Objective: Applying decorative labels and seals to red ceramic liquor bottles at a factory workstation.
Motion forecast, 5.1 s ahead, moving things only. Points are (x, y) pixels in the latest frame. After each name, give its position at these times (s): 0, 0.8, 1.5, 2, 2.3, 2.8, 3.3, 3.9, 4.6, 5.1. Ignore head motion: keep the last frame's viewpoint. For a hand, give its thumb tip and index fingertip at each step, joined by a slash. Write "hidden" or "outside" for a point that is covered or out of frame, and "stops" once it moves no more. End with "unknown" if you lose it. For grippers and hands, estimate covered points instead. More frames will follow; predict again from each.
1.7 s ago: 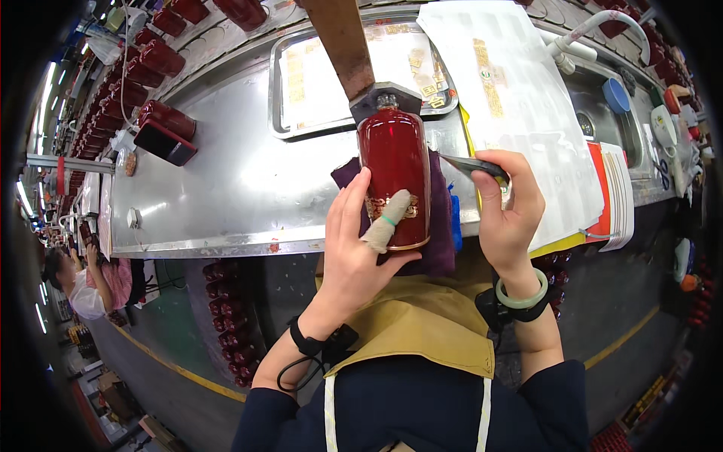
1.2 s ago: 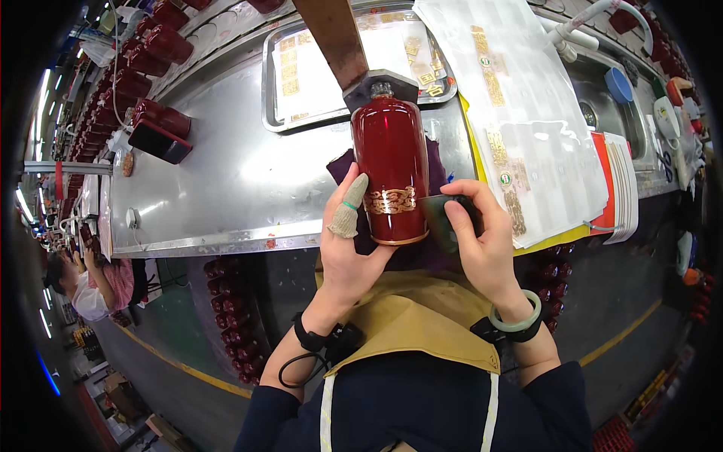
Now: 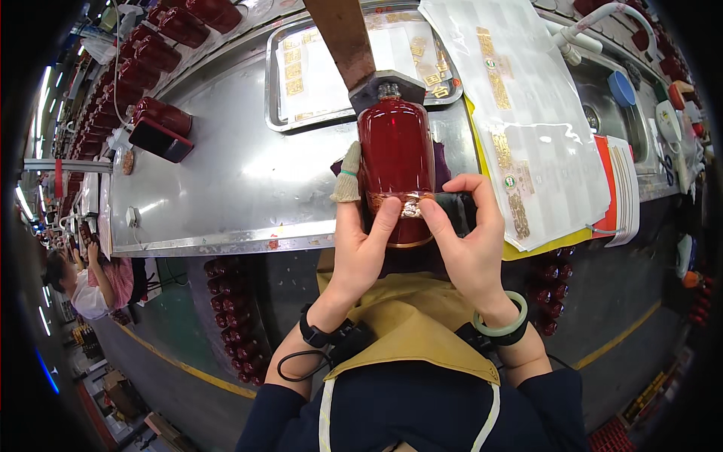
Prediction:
dark green scraper card: (454, 211) (464, 200) (473, 184) (431, 196) (438, 215) (467, 210) (389, 246) (499, 165) (404, 202) (396, 213)
left hand: (392, 198)/(359, 147) (402, 199)/(358, 145) (420, 247)/(395, 189) (397, 230)/(374, 186) (395, 231)/(382, 194) (395, 226)/(417, 205) (407, 223)/(367, 169) (422, 228)/(429, 188) (414, 230)/(358, 180) (408, 232)/(366, 177)
right hand: (425, 204)/(448, 190) (459, 190)/(466, 178) (475, 175)/(476, 156) (440, 238)/(426, 220) (443, 255)/(429, 240) (483, 216)/(475, 202) (428, 258)/(410, 242) (500, 167)/(508, 148) (430, 206)/(416, 190) (431, 227)/(414, 220)

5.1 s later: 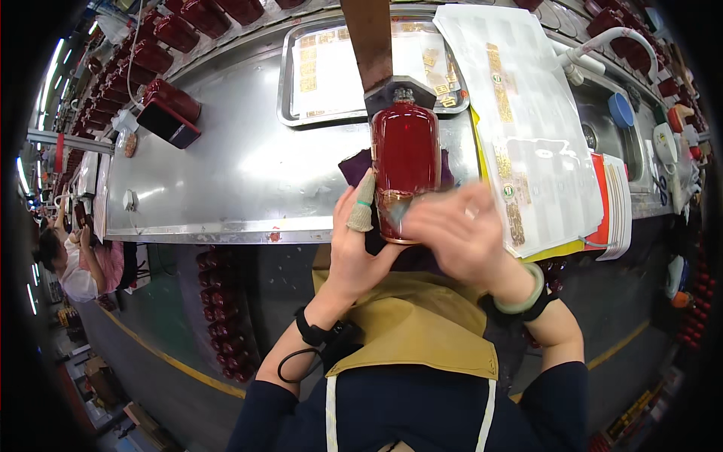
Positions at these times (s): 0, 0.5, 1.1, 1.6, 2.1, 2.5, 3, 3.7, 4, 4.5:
dark green scraper card: (400, 212) (455, 204) (399, 251) (478, 167) (434, 204) (403, 253) (398, 255) (432, 207) (436, 203) (451, 225)
left hand: (407, 234)/(371, 177) (402, 236)/(395, 191) (412, 237)/(395, 186) (410, 221)/(436, 185) (403, 226)/(367, 167) (406, 228)/(372, 174) (399, 230)/(375, 181) (413, 236)/(375, 179) (407, 241)/(379, 184) (330, 102)/(311, 83)
right hand: (432, 228)/(417, 219) (459, 214)/(464, 198) (428, 233)/(425, 221) (482, 171)/(491, 157) (442, 230)/(436, 224) (437, 247)/(424, 241) (433, 255)/(418, 243) (450, 223)/(442, 215) (441, 227)/(434, 220) (448, 228)/(455, 216)

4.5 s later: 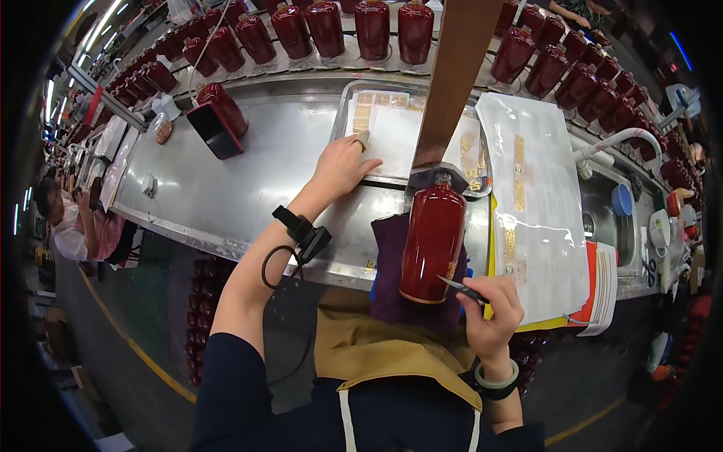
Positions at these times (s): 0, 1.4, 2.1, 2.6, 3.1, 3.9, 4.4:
dark green scraper card: (464, 290) (447, 318) (479, 240) (480, 242) (481, 245) (480, 242) (478, 237)
square gold character decal: hidden (449, 230) (442, 239) (441, 239) (440, 247) (440, 238) (439, 231)
left hand: (377, 159)/(364, 137) (434, 229)/(417, 184) (432, 237)/(416, 189) (428, 230)/(417, 198) (431, 245)/(414, 203) (428, 233)/(417, 201) (429, 228)/(418, 199)
right hand: (460, 292)/(470, 283) (422, 303)/(439, 285) (451, 231)/(467, 198) (451, 233)/(468, 199) (448, 241)/(468, 201) (451, 233)/(467, 199) (449, 228)/(464, 196)

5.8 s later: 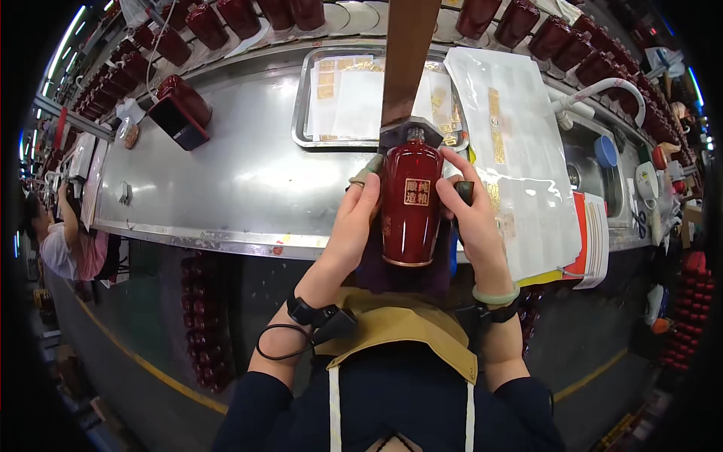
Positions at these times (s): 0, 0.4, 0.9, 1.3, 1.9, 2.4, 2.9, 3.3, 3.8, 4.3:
dark green scraper card: (463, 192) (461, 195) (461, 195) (463, 194) (435, 240) (432, 240) (434, 239) (431, 240) (454, 226) (452, 219)
left hand: (373, 175)/(386, 163) (403, 191)/(387, 161) (404, 192)/(392, 163) (407, 191)/(393, 162) (408, 197)/(389, 162) (408, 197)/(390, 162) (408, 196)/(390, 162) (397, 187)/(389, 163) (387, 186)/(379, 162) (400, 194)/(384, 163)
right hand: (434, 183)/(441, 154) (424, 192)/(440, 153) (425, 191)/(440, 152) (427, 191)/(441, 154) (436, 228)/(438, 211) (433, 229)/(436, 211) (432, 229)/(436, 213) (432, 228)/(435, 212) (457, 217)/(457, 198) (459, 207)/(454, 193)

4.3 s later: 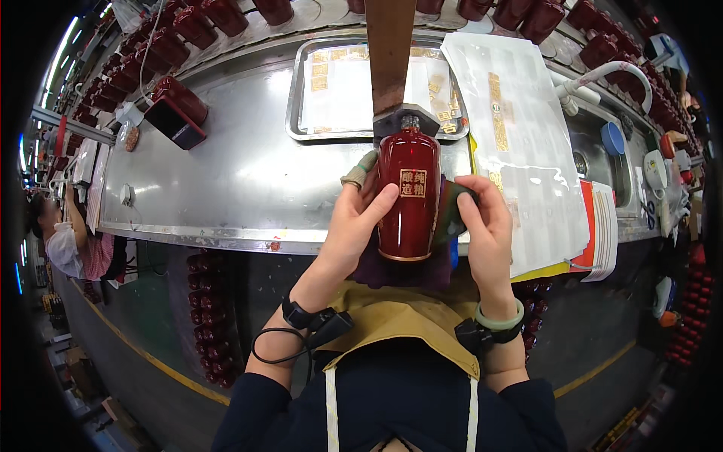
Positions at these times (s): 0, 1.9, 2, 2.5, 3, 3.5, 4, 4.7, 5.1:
dark green scraper card: (451, 210) (430, 233) (430, 233) (428, 231) (430, 231) (429, 232) (429, 231) (455, 187) (454, 186)
right hand: (458, 197)/(452, 182) (434, 215)/(436, 203) (434, 216)/(435, 204) (432, 215)/(436, 203) (431, 217)/(436, 205) (430, 216)/(435, 204) (432, 214)/(435, 203) (427, 180)/(437, 177) (424, 176)/(436, 177)

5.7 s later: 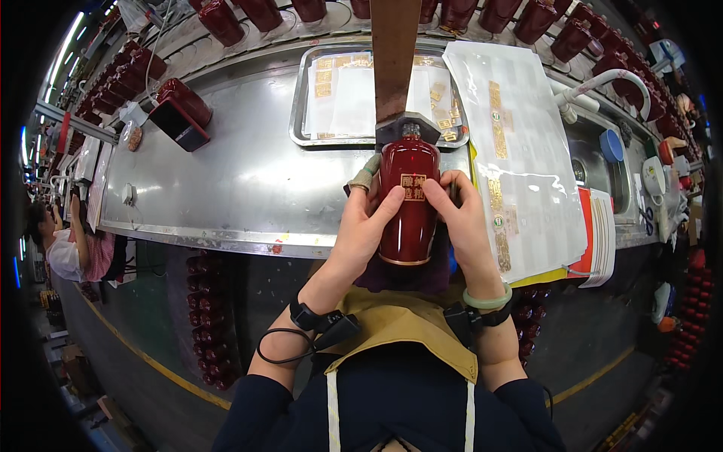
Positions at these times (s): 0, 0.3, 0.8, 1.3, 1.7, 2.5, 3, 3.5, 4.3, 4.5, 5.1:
dark green scraper card: (452, 193) (451, 194) (448, 196) (452, 194) (451, 194) (452, 191) (447, 220) (427, 237) (428, 236) (458, 218) (455, 197)
left hand: (402, 189)/(386, 158) (403, 191)/(383, 157) (402, 193)/(383, 160) (390, 183)/(383, 158) (401, 187)/(385, 159) (384, 177)/(384, 159) (401, 187)/(384, 157) (401, 188)/(385, 159) (397, 184)/(384, 160) (398, 182)/(385, 158) (409, 186)/(387, 155)
right hand: (422, 184)/(434, 186) (421, 186)/(435, 186) (417, 188)/(434, 189) (430, 177)/(432, 185) (423, 184)/(433, 186) (427, 181)/(434, 185) (451, 202)/(450, 192) (431, 220)/(434, 210) (435, 218)/(439, 208) (458, 194)/(453, 185) (424, 189)/(437, 188)

